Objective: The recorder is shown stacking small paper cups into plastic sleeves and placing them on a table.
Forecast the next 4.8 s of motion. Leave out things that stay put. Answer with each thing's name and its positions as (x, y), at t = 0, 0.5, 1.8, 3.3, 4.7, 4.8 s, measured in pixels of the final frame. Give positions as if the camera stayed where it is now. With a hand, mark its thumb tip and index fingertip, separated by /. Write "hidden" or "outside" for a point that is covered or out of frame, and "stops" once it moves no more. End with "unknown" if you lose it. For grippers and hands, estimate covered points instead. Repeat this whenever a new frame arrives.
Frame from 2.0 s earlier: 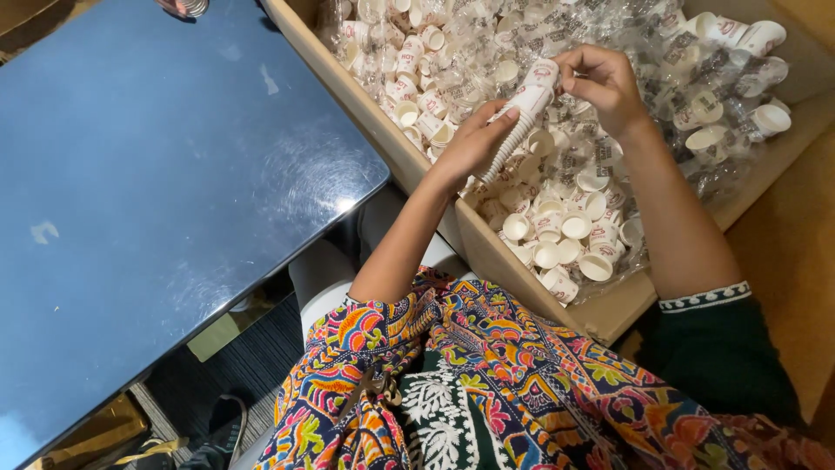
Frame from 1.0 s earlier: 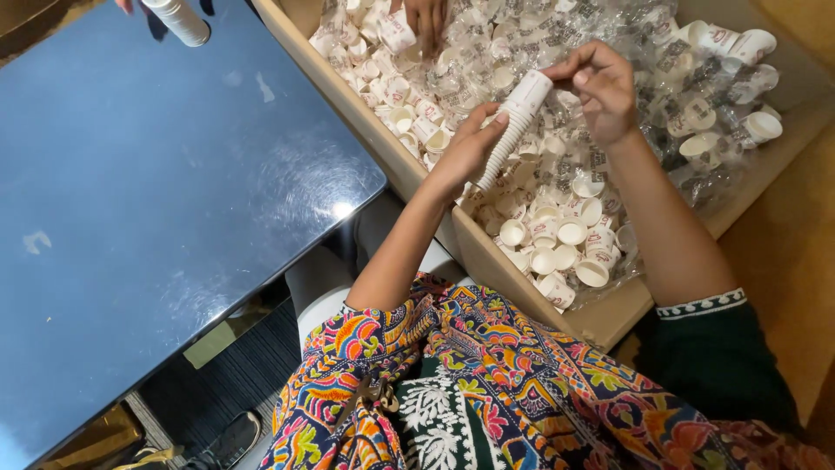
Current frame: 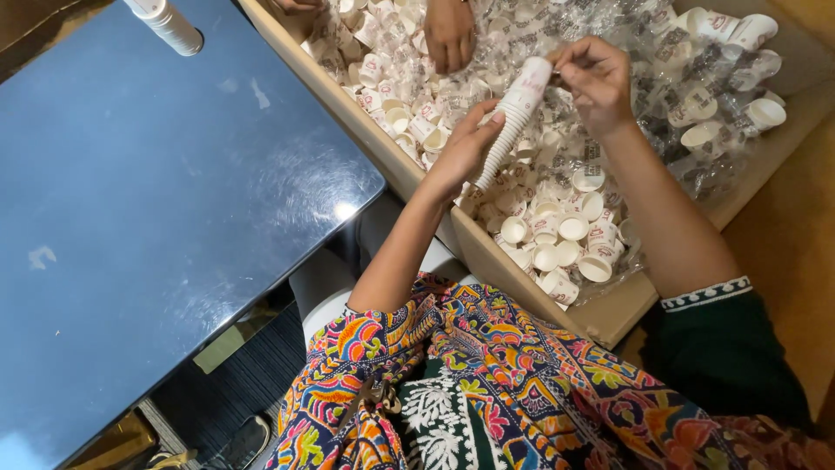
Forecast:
tall stack of white paper cups: (514, 123) (511, 124) (516, 131) (515, 125) (488, 96) (490, 97)
left hand: (503, 117)/(510, 107) (499, 113)/(504, 91) (506, 120)/(515, 102) (506, 121)/(512, 96) (473, 96)/(485, 76) (475, 96)/(488, 77)
right hand: (568, 69)/(564, 73) (503, 167)/(504, 156) (567, 43)/(572, 35) (553, 93)/(553, 73) (589, 109)/(571, 86) (588, 117)/(569, 80)

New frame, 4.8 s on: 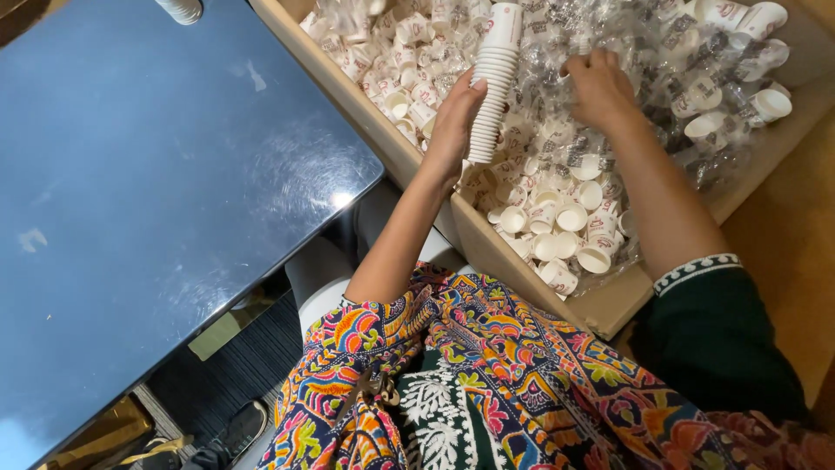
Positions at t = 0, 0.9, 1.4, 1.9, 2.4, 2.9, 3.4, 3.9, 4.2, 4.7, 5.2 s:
tall stack of white paper cups: (493, 84) (519, 104) (530, 117) (526, 116) (523, 118) (519, 89) (508, 86) (500, 77) (497, 81) (482, 66) (504, 52)
clear printed plastic sleeve: (577, 72) (627, 44) (627, 52) (628, 56) (604, 58) (571, 32) (526, 55) (516, 44) (502, 54) (483, 49) (504, 52)
left hand: (478, 82)/(491, 62) (499, 106)/(515, 90) (516, 120)/(531, 102) (517, 120)/(526, 100) (520, 118)/(527, 86) (511, 104)/(509, 72) (508, 106)/(492, 74) (502, 97)/(478, 77) (496, 94)/(474, 52) (459, 75)/(477, 69) (478, 85)/(482, 80)
right hand: (592, 106)/(573, 67) outside/(722, 15) outside/(709, 8) outside/(707, 5) outside/(654, 27) outside (545, 61)/(552, 61) (532, 75)/(539, 69) (533, 83)/(522, 76) (488, 141)/(505, 59) (523, 93)/(534, 61)

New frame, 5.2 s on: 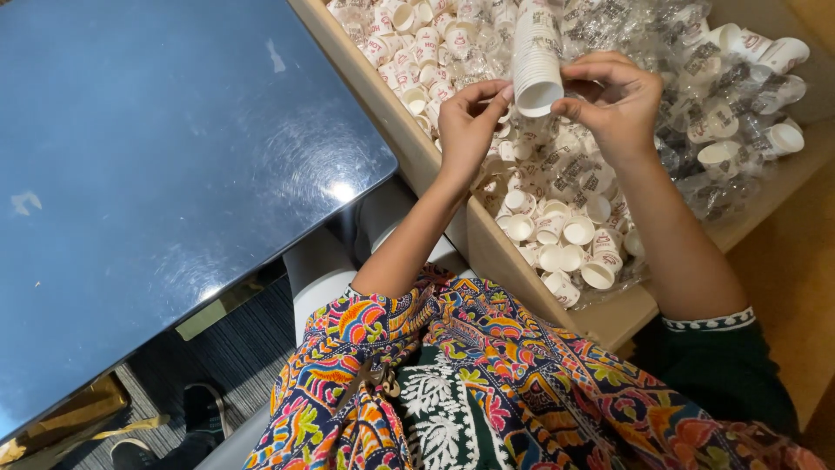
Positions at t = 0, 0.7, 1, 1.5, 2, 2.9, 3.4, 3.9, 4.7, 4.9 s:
tall stack of white paper cups: (538, 59) (535, 92) (522, 103) (517, 119) (538, 114) (547, 108) (519, 120) (531, 112) (555, 93) (554, 93)
clear printed plastic sleeve: (538, 59) (535, 92) (522, 103) (517, 119) (538, 111) (547, 106) (523, 116) (531, 112) (552, 91) (551, 91)
left hand: (506, 89)/(510, 84) (531, 111)/(525, 114) (541, 127)/(535, 126) (542, 122)/(538, 130) (523, 98)/(523, 104) (537, 132)/(538, 80) (506, 120)/(521, 98) (509, 111)/(512, 91) (513, 93)/(510, 77) (518, 95)/(513, 86)
right hand: (553, 101)/(567, 71) (556, 100)/(576, 91) (549, 105)/(561, 87) (530, 111)/(539, 110) (551, 101)/(561, 96) (563, 74)/(577, 53) (545, 91)/(550, 62) (534, 143)/(522, 90) (545, 103)/(564, 72) (550, 106)/(562, 74)

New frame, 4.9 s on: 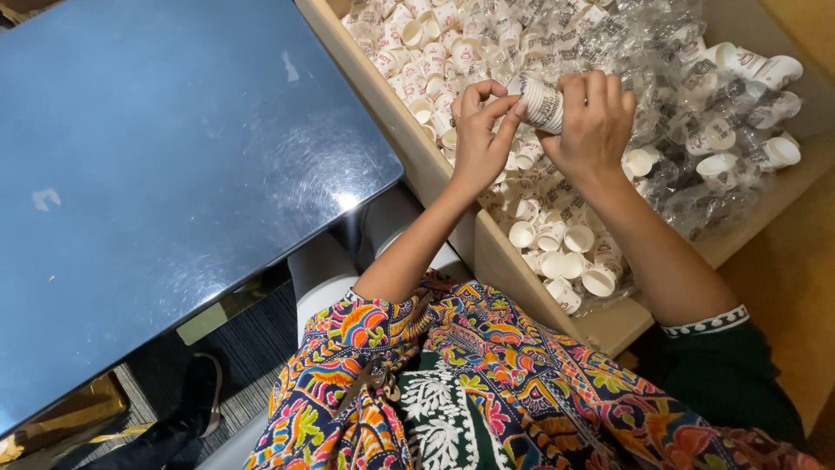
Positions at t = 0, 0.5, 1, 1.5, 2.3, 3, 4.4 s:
tall stack of white paper cups: (558, 108) (578, 105) (552, 112) (541, 108) (534, 114) (422, 70) (46, 193)
clear printed plastic sleeve: (556, 107) (578, 105) (552, 112) (541, 108) (534, 114) (422, 70) (46, 193)
left hand: (523, 110)/(519, 101) (510, 102)/(503, 100) (503, 97)/(500, 109) (500, 97)/(508, 106) (507, 115)/(510, 102) (435, 88)/(432, 67) (492, 49)/(453, 7)
right hand: (554, 121)/(566, 91) (579, 83)/(574, 78) (551, 100)/(547, 92) (542, 130)/(540, 84) (536, 133)/(532, 93) (556, 105)/(562, 69) (531, 172)/(522, 152)

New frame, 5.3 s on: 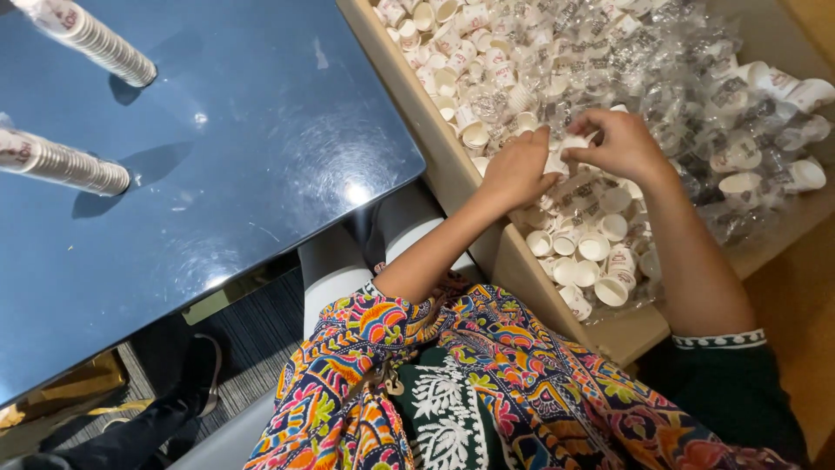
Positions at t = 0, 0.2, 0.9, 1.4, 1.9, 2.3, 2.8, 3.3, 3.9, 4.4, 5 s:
short stack of white paper cups: (553, 166) (547, 170) (548, 120) (555, 129) (557, 125) (552, 121) (553, 122) (555, 124) (543, 115) (547, 109) (551, 115)
left hand: (559, 177)/(544, 132) (555, 180)/(541, 126) (550, 134)/(539, 101) (557, 142)/(547, 111) (554, 137)/(546, 100) (557, 136)/(550, 104) (553, 135)/(546, 101) (558, 136)/(552, 104) (549, 128)/(540, 102) (546, 124)/(538, 94) (549, 132)/(545, 97)
right hand: (564, 160)/(573, 141) (578, 138)/(596, 114) (535, 180)/(531, 164) (527, 219)/(521, 190) (580, 122)/(571, 105) (579, 116)/(562, 94) (538, 181)/(532, 170) (536, 193)/(533, 175) (580, 96)/(570, 96) (537, 142)/(532, 133) (500, 206)/(504, 171)

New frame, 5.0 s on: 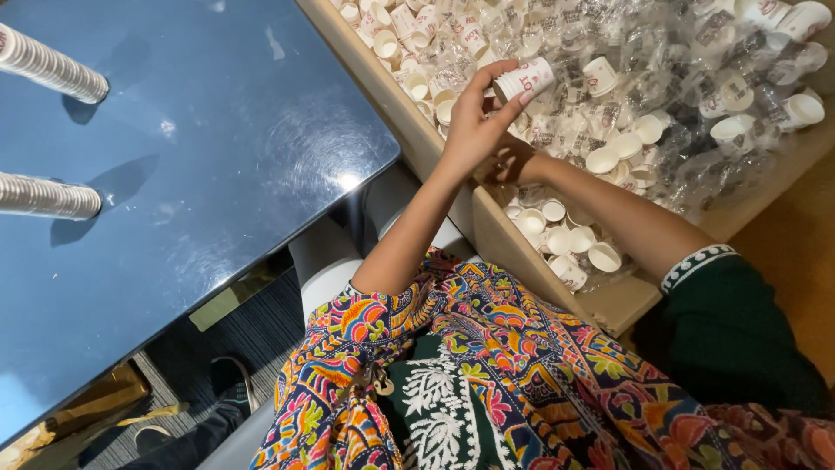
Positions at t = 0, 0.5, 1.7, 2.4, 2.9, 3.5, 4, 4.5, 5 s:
left hand: (523, 100)/(515, 63) (524, 94)/(514, 67) (534, 103)/(524, 72) (521, 88)/(511, 66) (526, 92)/(521, 71) (522, 86)/(515, 65) (519, 80)/(503, 55) (534, 85)/(520, 60) (541, 99)/(526, 71)
right hand: (488, 182)/(488, 145) (554, 94)/(554, 61) (533, 101)/(537, 91) (558, 60)/(557, 58) (518, 134)/(514, 128) (563, 80)/(565, 85) (501, 135)/(495, 119) (567, 143)/(555, 110) (587, 98)/(609, 63)

